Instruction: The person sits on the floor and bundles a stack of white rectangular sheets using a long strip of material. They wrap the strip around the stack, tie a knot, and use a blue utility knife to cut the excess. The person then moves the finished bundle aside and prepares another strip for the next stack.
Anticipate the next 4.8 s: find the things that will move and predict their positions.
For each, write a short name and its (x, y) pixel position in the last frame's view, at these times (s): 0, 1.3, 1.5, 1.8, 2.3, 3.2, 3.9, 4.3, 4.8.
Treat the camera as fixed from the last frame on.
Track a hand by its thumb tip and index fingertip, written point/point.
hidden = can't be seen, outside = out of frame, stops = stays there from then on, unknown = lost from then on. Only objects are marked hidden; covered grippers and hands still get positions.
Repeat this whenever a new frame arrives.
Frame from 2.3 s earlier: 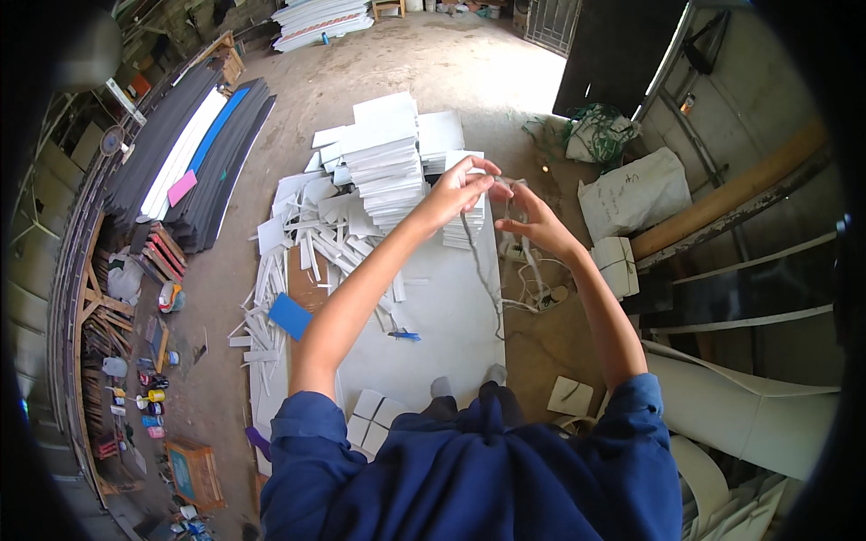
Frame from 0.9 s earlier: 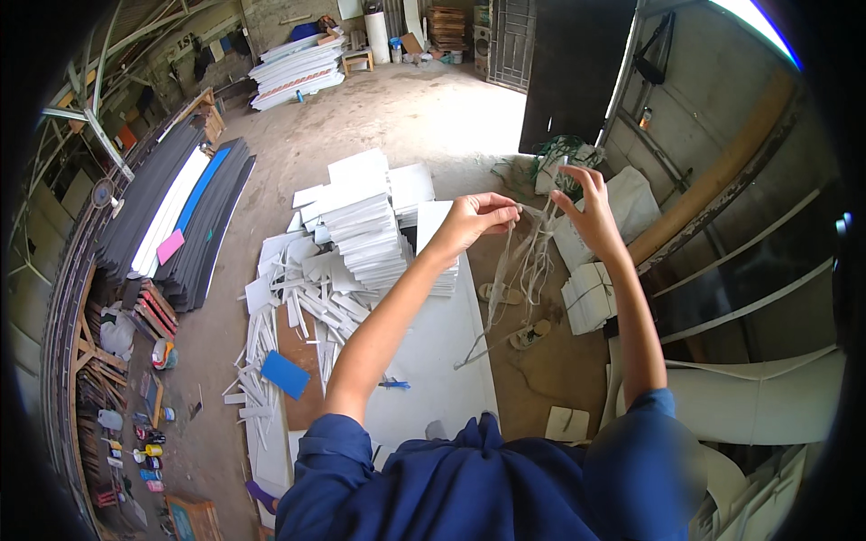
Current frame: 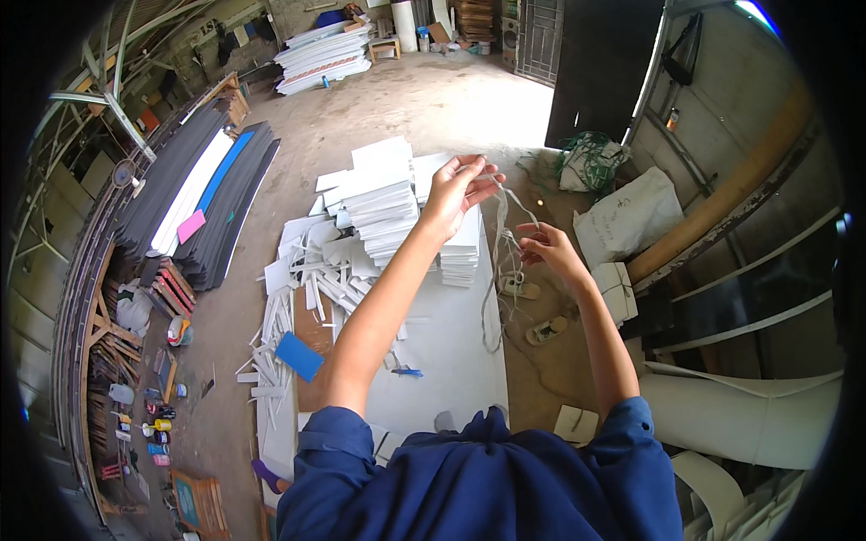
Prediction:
long translucent grey plastic tying strip: (505, 241) (698, 199) (764, 258) (740, 290) (607, 239) (478, 276) (467, 260) (528, 241) (584, 280)
left hand: (478, 161)/(481, 163) (600, 316)/(591, 265) (630, 313)/(620, 269) (650, 258)/(658, 260) (609, 217)/(610, 222) (407, 198)/(425, 203) (386, 235)/(374, 231) (485, 226)/(484, 243) (426, 229)/(408, 217)
right hand: (522, 240)/(518, 232) (782, 147)/(764, 118) (833, 218)/(822, 186) (818, 320)/(821, 300) (614, 236)/(619, 212) (535, 219)/(536, 195) (476, 245)/(469, 243) (563, 241)/(561, 253) (665, 245)/(655, 256)

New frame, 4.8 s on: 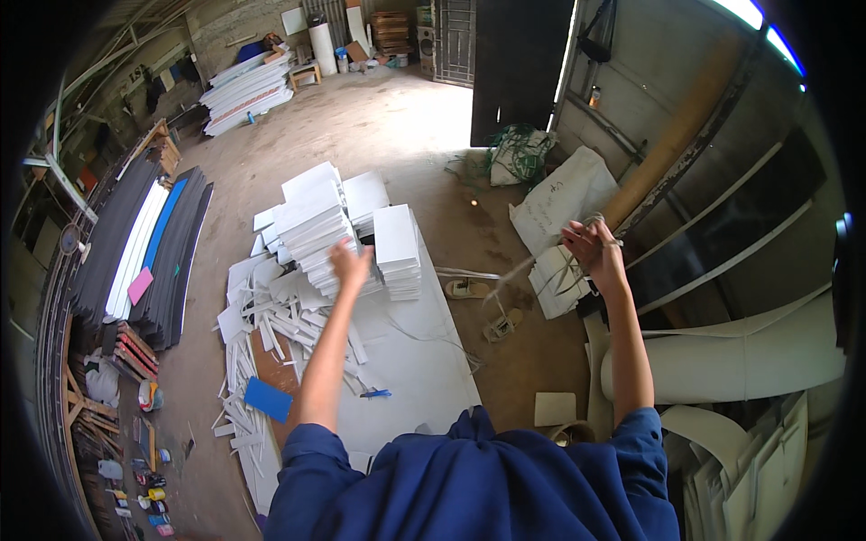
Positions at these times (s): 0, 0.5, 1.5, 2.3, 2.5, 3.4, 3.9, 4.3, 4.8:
long translucent grey plastic tying strip: (521, 268) (561, 262) (470, 258) (465, 292) (528, 287) (535, 285) (494, 262) (474, 314) (521, 356)
left hand: (357, 249)/(338, 240) (531, 290)/(525, 258) (468, 242)/(465, 251) (237, 298)/(250, 300) (324, 274)/(302, 287) (532, 280)/(527, 280) (322, 256)/(326, 258) (230, 309)/(234, 303) (320, 255)/(325, 242)
right hand: (597, 217)/(589, 230) (608, 181)/(594, 202) (490, 256)/(482, 230) (662, 261)/(657, 257) (662, 219)/(653, 211) (548, 280)/(549, 256) (638, 257)/(633, 255) (687, 308)/(686, 303) (610, 275)/(608, 272)

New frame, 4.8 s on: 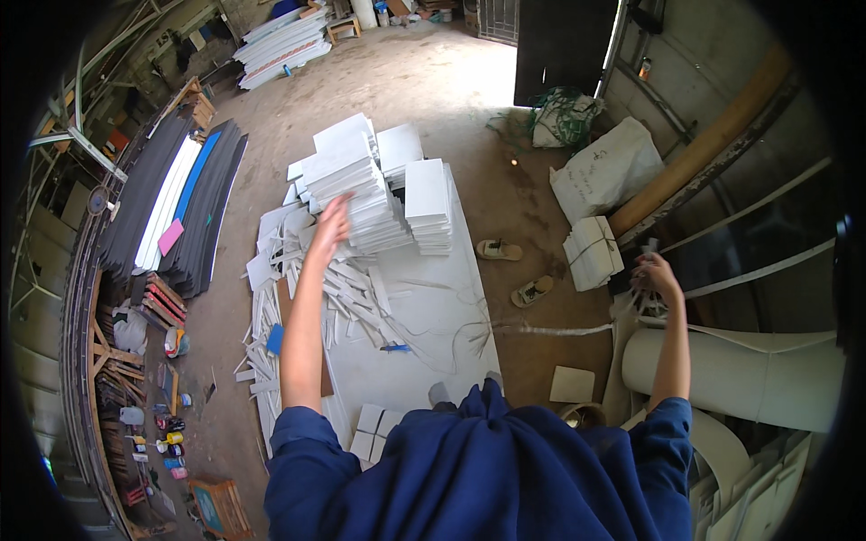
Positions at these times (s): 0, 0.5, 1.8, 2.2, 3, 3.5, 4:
long translucent grey plastic tying strip: (541, 330) (501, 236) (462, 300) (506, 287) (484, 238) (395, 262) (358, 294)
left hand: (339, 209)/(347, 196) (466, 181)/(481, 182) (476, 246)/(474, 246) (511, 252)/(500, 260) (362, 264)/(362, 273) (197, 286)/(209, 294) (325, 233)/(322, 244)
right hand: (644, 259)/(642, 256) (513, 214)/(508, 186) (636, 301)/(647, 300) (623, 275)/(632, 272) (629, 209)/(621, 216) (644, 217)/(637, 224) (345, 250)/(352, 235)

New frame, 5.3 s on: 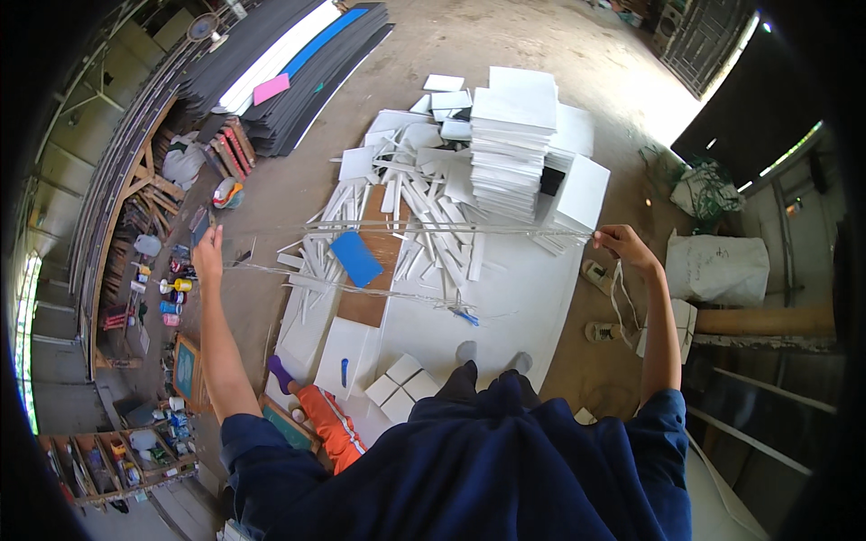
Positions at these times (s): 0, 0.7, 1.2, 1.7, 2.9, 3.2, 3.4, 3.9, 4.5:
long translucent grey plastic tying strip: (419, 230) (513, 242) (514, 290) (504, 286) (499, 280) (501, 279) (502, 281) (496, 281) (516, 286)
left hand: (220, 226)/(215, 239) (367, 188)/(354, 198) (440, 258)/(432, 262) (445, 265)/(440, 267) (494, 283)/(491, 279) (473, 275)/(470, 274) (450, 274)/(446, 274) (427, 250)/(426, 242) (491, 279)/(486, 280)
right hand: (596, 234)/(598, 248) (644, 295)/(643, 302) (606, 325)/(607, 331) (592, 315)/(593, 318) (499, 291)/(500, 279) (528, 283)/(530, 291) (547, 286)/(549, 293) (538, 286)/(541, 293) (551, 297)/(553, 304)

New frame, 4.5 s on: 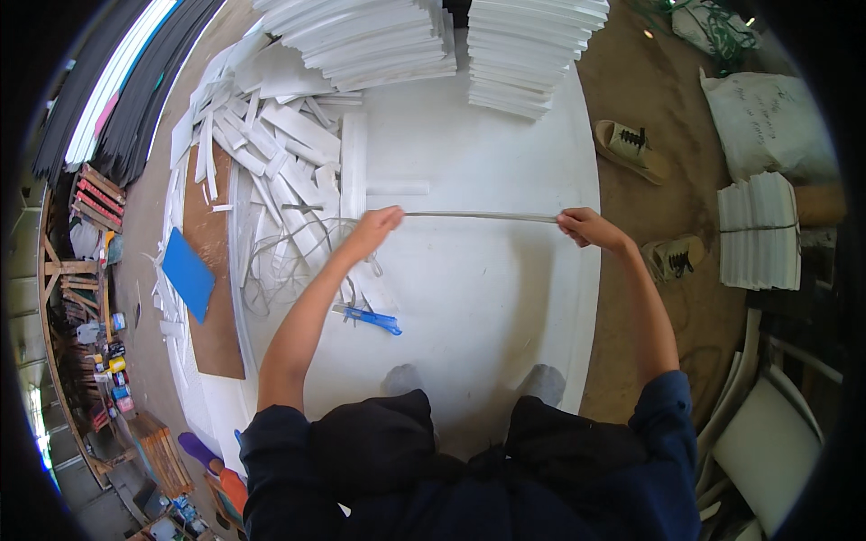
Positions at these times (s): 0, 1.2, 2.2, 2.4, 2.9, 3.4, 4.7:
long translucent grey plastic tying strip: (467, 215) (463, 206) (483, 206) (479, 223) (469, 219) (468, 215) (465, 230)
left hand: (402, 217)/(395, 224) (425, 228)/(426, 211) (460, 214)/(457, 204) (479, 223)/(475, 221) (428, 221)/(421, 219) (403, 219)/(399, 190) (452, 231)/(439, 233)
right hand: (559, 217)/(568, 233) (564, 218)/(567, 200) (573, 234)/(584, 198) (517, 228)/(515, 203) (564, 217)/(563, 223) (579, 217)/(579, 197) (485, 245)/(488, 235)

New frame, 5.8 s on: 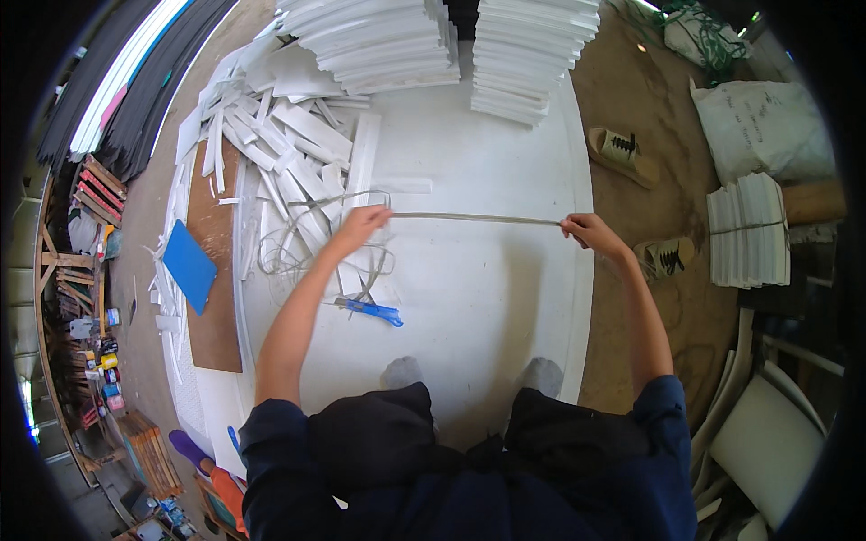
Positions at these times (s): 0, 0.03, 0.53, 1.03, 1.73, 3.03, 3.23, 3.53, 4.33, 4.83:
long translucent grey plastic tying strip: (467, 216) (468, 216) (500, 182) (583, 117) (462, 264) (713, 230) (664, 225) (565, 276) (661, 301) (663, 298)
left hand: (389, 213)/(385, 219) (372, 212)/(368, 219) (266, 183)/(267, 182) (125, 179)/(125, 183) (381, 144)/(370, 114) (739, 210)/(732, 206) (624, 237)/(643, 221) (611, 248)/(638, 217) (686, 313)/(718, 292) (658, 294)/(657, 286)
right hand: (565, 223)/(572, 240) (570, 223)/(577, 240) (730, 218)/(726, 228) (780, 208)/(774, 214) (637, 198)/(642, 202) (727, 272)/(722, 268) (693, 311)/(695, 303) (739, 378)/(749, 379) (681, 328)/(682, 316) (693, 375)/(690, 364)

